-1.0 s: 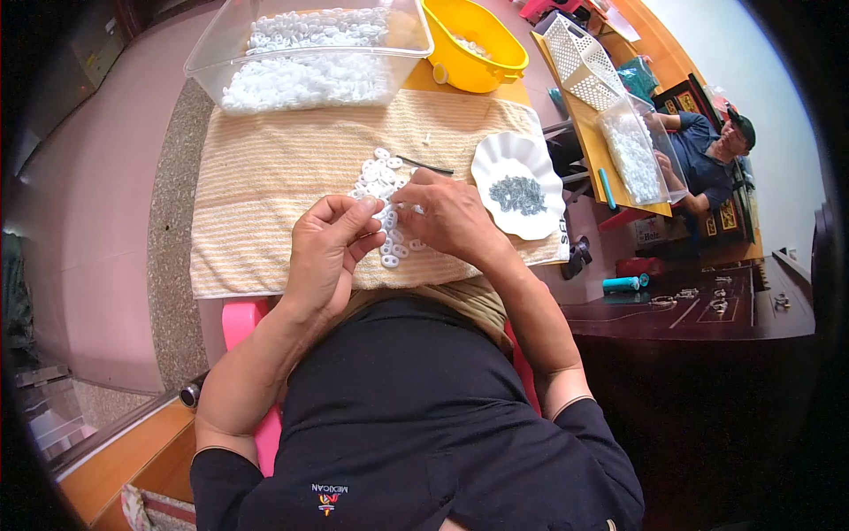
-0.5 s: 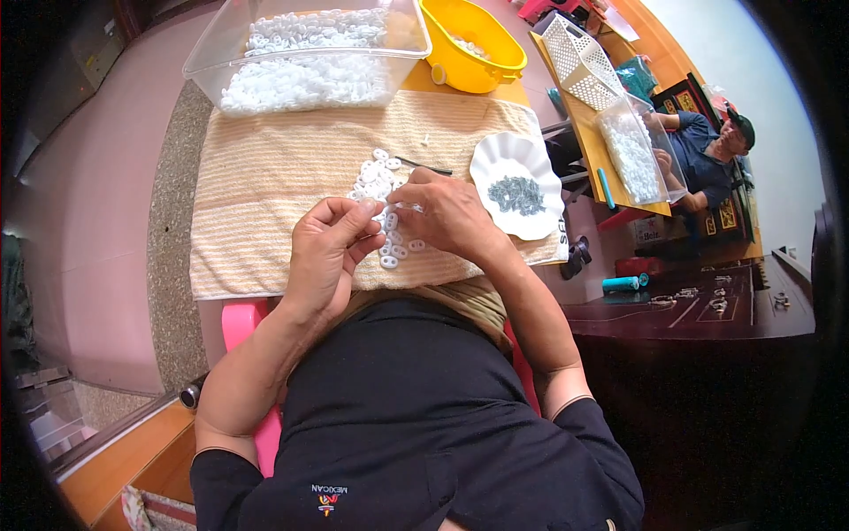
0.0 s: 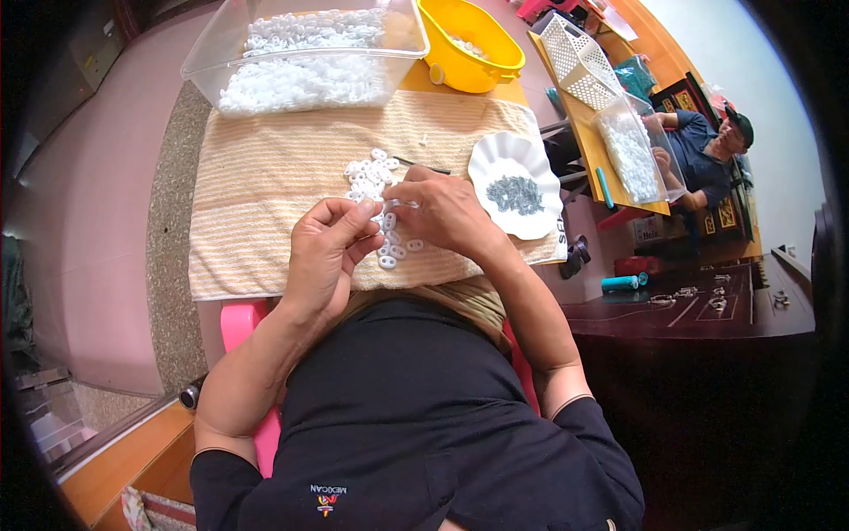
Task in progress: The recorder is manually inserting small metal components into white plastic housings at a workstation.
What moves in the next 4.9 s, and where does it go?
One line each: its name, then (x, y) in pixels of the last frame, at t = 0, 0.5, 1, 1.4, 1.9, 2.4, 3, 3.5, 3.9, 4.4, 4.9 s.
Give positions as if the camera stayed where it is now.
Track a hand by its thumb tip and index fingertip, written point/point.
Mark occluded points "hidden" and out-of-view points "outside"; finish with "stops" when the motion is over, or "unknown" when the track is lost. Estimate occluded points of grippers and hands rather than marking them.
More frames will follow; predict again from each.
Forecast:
left hand: (363, 205)/(362, 210) (362, 206)/(362, 212) (369, 207)/(365, 211) (386, 221)/(388, 215) (387, 220)/(391, 221) (384, 221)/(385, 218) (389, 231)/(391, 220) (394, 234)/(394, 225) (394, 234)/(394, 226) stops
right hand: (402, 212)/(392, 197) (409, 210)/(405, 200) (418, 194)/(421, 192) (405, 216)/(408, 226) (398, 230)/(394, 224) (401, 232)/(392, 221) (478, 212)/(475, 200) (512, 210)/(510, 200) stops

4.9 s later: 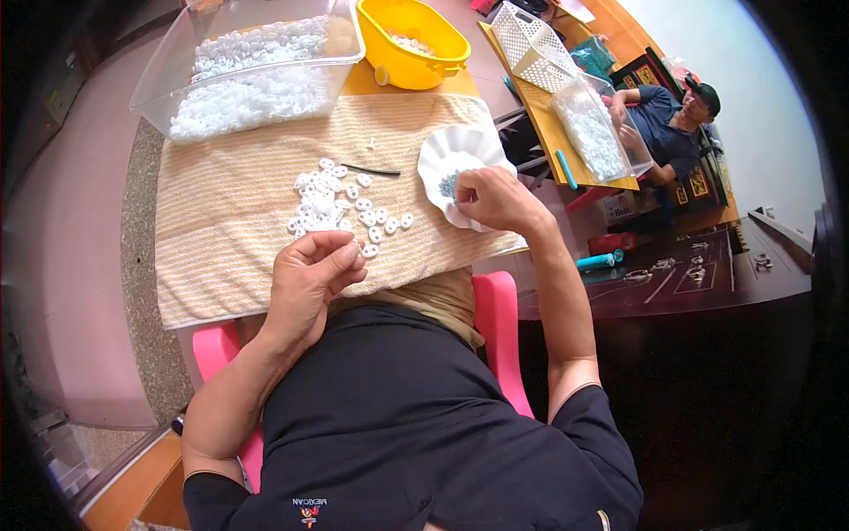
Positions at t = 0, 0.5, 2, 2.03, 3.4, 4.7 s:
left hand: (350, 247)/(350, 239) (351, 249)/(351, 239) (360, 252)/(366, 242) (360, 252)/(367, 243) (361, 253)/(367, 246) (365, 255)/(371, 249)
right hand: (468, 202)/(467, 199) (462, 206)/(465, 203) (379, 246)/(372, 244) (379, 246)/(372, 244) (376, 249)/(375, 250) (374, 248)/(377, 253)

